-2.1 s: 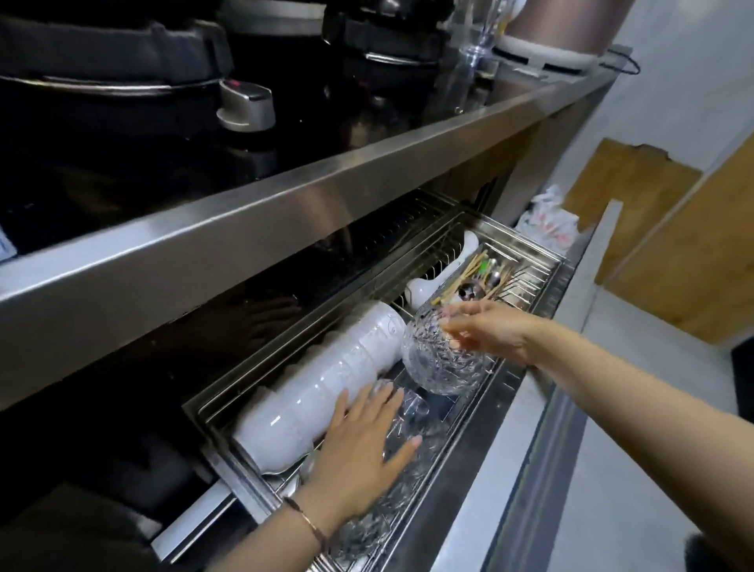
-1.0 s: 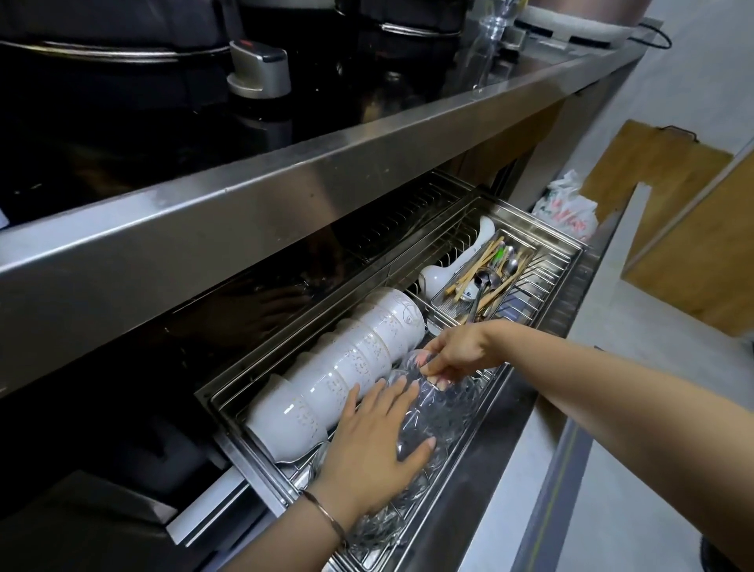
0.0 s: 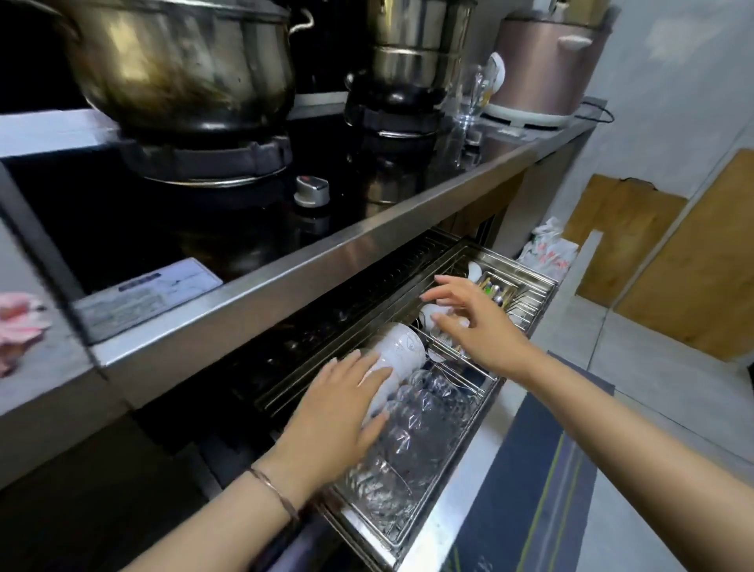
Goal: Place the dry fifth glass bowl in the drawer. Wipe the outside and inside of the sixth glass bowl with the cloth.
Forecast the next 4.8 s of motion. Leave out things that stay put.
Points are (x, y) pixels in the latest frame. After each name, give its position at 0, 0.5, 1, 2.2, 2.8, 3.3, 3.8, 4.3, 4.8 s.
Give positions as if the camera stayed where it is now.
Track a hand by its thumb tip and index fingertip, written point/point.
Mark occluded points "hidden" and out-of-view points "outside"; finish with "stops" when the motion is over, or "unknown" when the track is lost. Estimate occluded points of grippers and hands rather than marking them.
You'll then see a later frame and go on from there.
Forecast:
pink and white striped cloth: (17, 328) (17, 328) (70, 317) outside outside outside outside outside outside
left hand: (389, 409)/(389, 373) outside/(36, 353) unknown
right hand: (430, 311)/(419, 297) (120, 346)/(111, 298) outside unknown

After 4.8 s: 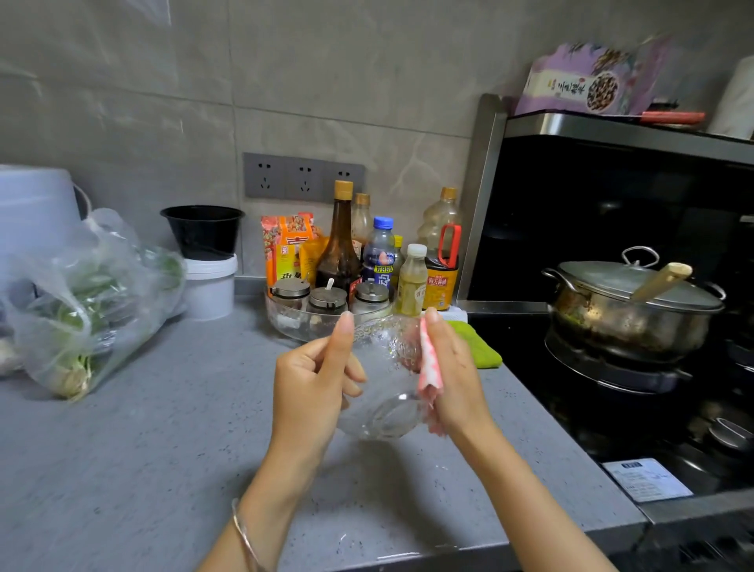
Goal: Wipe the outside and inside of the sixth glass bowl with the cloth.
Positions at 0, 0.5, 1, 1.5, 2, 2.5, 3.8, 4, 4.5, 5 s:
clear glass bowl: (383, 377) (407, 407) (415, 391) (434, 422) (416, 395) (423, 400) (415, 405) (409, 414) (431, 428) (423, 433)
pink and white striped cloth: (429, 366) (437, 380) (439, 370) (466, 387) (431, 375) (468, 384) (428, 406) (425, 411) (491, 407) (450, 412)
left hand: (347, 320)/(357, 380) (386, 315)/(390, 400) (360, 315)/(386, 401) (423, 322)/(425, 401) (375, 311)/(400, 393) (370, 316)/(386, 398) (370, 321)/(402, 405) (379, 328)/(401, 416) (359, 334)/(378, 433) (379, 333)/(394, 423)
right hand: (427, 306)/(409, 349) (429, 306)/(428, 392) (450, 318)/(409, 309) (462, 316)/(469, 405) (448, 322)/(423, 283) (471, 321)/(427, 336) (447, 350)/(431, 299) (442, 350)/(414, 304) (482, 325)/(489, 432) (466, 358)/(431, 325)

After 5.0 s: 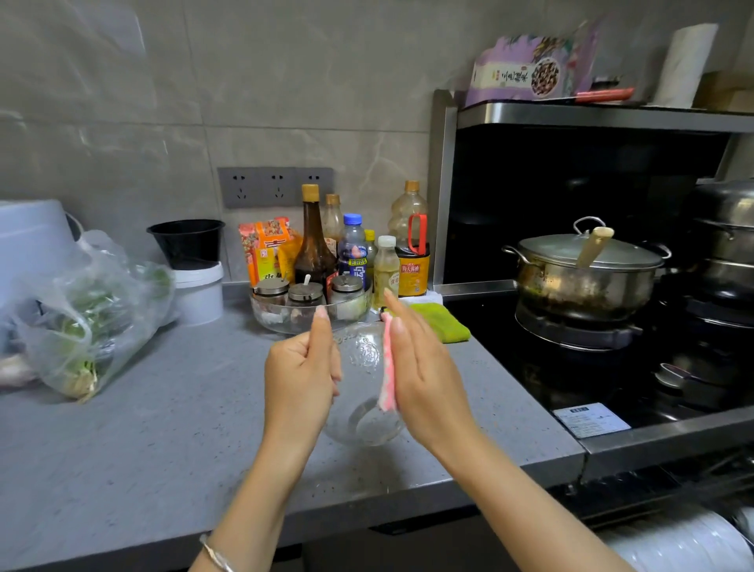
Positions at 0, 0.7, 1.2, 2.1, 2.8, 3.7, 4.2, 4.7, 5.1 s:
clear glass bowl: (364, 383) (343, 384) (362, 393) (366, 380) (353, 385) (373, 386) (370, 374) (368, 375) (376, 380)
pink and white striped cloth: (386, 366) (347, 384) (405, 374) (395, 366) (359, 387) (401, 361) (395, 363) (423, 372) (416, 379)
left hand: (320, 305)/(336, 376) (322, 307)/(353, 365) (302, 321)/(315, 394) (309, 303)/(325, 374) (337, 310)/(354, 380) (348, 296)/(342, 372) (320, 308)/(338, 378) (303, 314)/(312, 375) (334, 317)/(350, 324)
right hand: (393, 319)/(370, 298) (352, 323)/(332, 295) (390, 300)/(404, 386) (404, 309)/(368, 299) (364, 324)/(346, 285) (402, 297)/(380, 344) (406, 313)/(398, 274) (423, 303)/(402, 349) (432, 315)/(415, 381)

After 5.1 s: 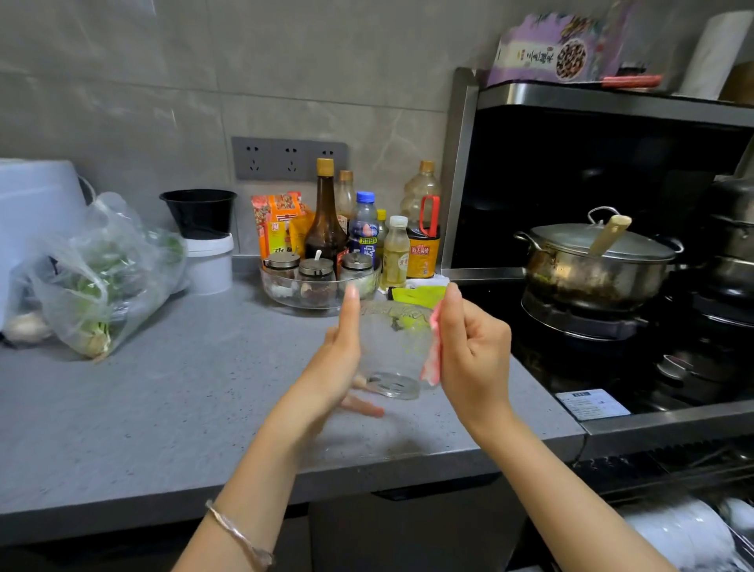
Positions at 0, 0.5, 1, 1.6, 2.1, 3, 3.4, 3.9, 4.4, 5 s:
clear glass bowl: (392, 349) (388, 362) (376, 379) (387, 362) (379, 372) (371, 367) (366, 359) (369, 361) (368, 355) (378, 422)
pink and white striped cloth: (434, 349) (437, 384) (383, 415) (361, 428) (372, 424) (384, 404) (381, 398) (390, 393) (384, 398) (390, 397)
left hand: (355, 286)/(365, 297) (385, 362)/(377, 311) (345, 365)/(351, 326) (359, 368)/(364, 332) (347, 352)/(360, 329) (335, 342)/(354, 322) (328, 340)/(350, 322) (329, 339)/(354, 318) (342, 338)/(349, 311) (359, 356)/(390, 357)
right hand: (453, 288)/(432, 352) (417, 319)/(426, 379) (381, 458)/(365, 412) (379, 432)/(346, 403) (391, 428)/(363, 406) (397, 421)/(371, 393) (393, 412)/(369, 388) (400, 406)/(379, 386) (396, 406)/(376, 389) (422, 408)/(381, 374)

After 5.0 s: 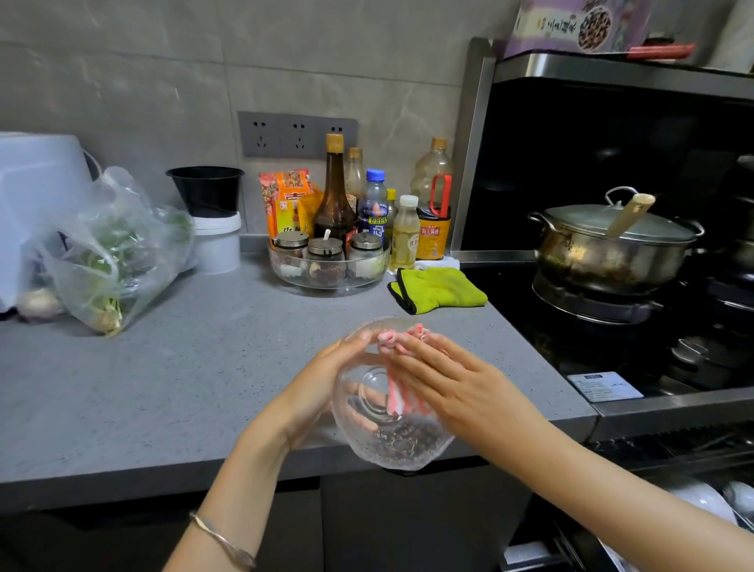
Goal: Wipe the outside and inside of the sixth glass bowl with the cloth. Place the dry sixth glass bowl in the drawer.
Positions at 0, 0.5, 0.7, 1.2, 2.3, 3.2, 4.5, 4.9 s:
clear glass bowl: (392, 399) (396, 358) (391, 356) (398, 352) (397, 324) (377, 311) (448, 331) (567, 363)
pink and white striped cloth: (403, 375) (369, 408) (386, 371) (387, 373) (445, 344) (411, 311) (526, 373) (532, 375)
left hand: (373, 333)/(404, 335) (362, 320)/(390, 313) (356, 314)/(381, 303) (358, 311)/(382, 299) (374, 318)/(383, 302) (373, 300)/(381, 305) (446, 318)/(448, 319) (591, 360)/(568, 357)
right hand: (435, 386)/(394, 352) (352, 479)/(354, 383) (363, 461)/(395, 373) (411, 440)/(392, 384) (439, 311)/(420, 327) (423, 335)/(400, 283) (528, 398)/(519, 352) (635, 370)/(590, 332)

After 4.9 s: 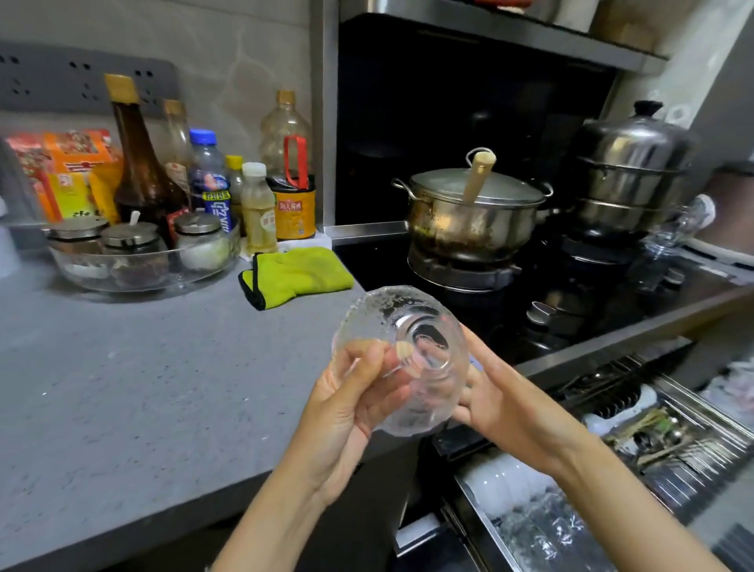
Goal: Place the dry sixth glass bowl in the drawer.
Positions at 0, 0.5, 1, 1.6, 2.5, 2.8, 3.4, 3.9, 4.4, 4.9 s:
clear glass bowl: (401, 360) (638, 419) (663, 436) (635, 463) (627, 477) (625, 482) stops
steel dish rack drawer: (583, 472) (583, 472) (583, 472) (583, 472) (583, 472) (583, 472) (583, 472) (583, 472) (610, 487) (598, 480)
left hand: (393, 372)/(386, 361) (590, 423)/(578, 407) (594, 487)/(566, 440) (593, 495)/(577, 466) (592, 492)/(576, 474) (592, 492)/(576, 475) (591, 490)/(577, 475) (610, 496)/(588, 462) (579, 457)/(558, 410) (519, 415)/(490, 355)
right hand: (462, 363)/(430, 316) (666, 438)/(627, 383) (666, 427)/(652, 403) (615, 443)/(611, 429) (598, 471)/(594, 457) (602, 476)/(593, 453) (601, 476)/(597, 471) (642, 455)/(650, 429) (598, 559)/(663, 530) (601, 547)/(627, 511)

